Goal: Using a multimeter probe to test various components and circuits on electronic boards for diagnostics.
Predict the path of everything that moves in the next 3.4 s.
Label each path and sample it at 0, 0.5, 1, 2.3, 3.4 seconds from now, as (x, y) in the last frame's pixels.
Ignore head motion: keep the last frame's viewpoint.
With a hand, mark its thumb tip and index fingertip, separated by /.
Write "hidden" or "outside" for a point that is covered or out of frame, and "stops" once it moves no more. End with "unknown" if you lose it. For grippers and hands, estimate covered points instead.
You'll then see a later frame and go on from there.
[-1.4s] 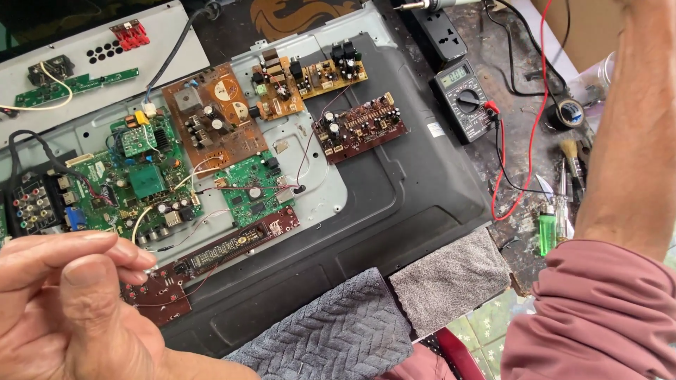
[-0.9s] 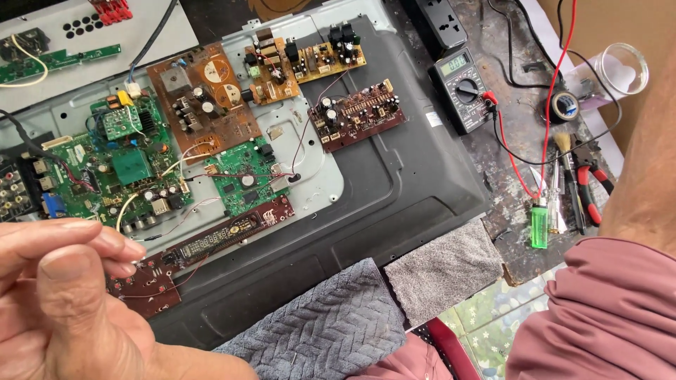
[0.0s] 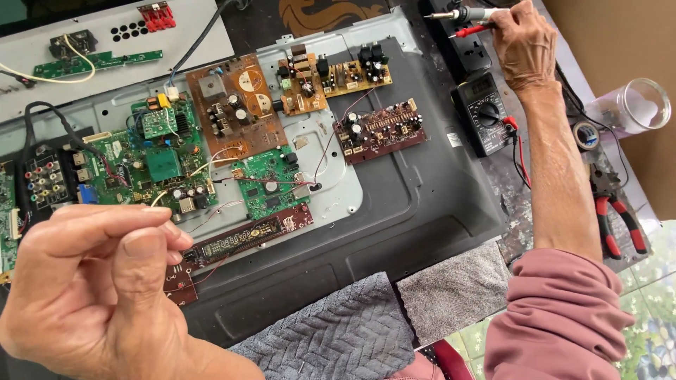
left hand: (143, 223)/(146, 218) (145, 225)/(148, 218) (150, 223)/(153, 217) (159, 220)/(160, 209) (147, 214)/(155, 196)
right hand: (496, 12)/(500, 17) (497, 47)/(493, 24) (502, 38)/(498, 19) (463, 123)/(492, 80) (445, 77)/(462, 38)

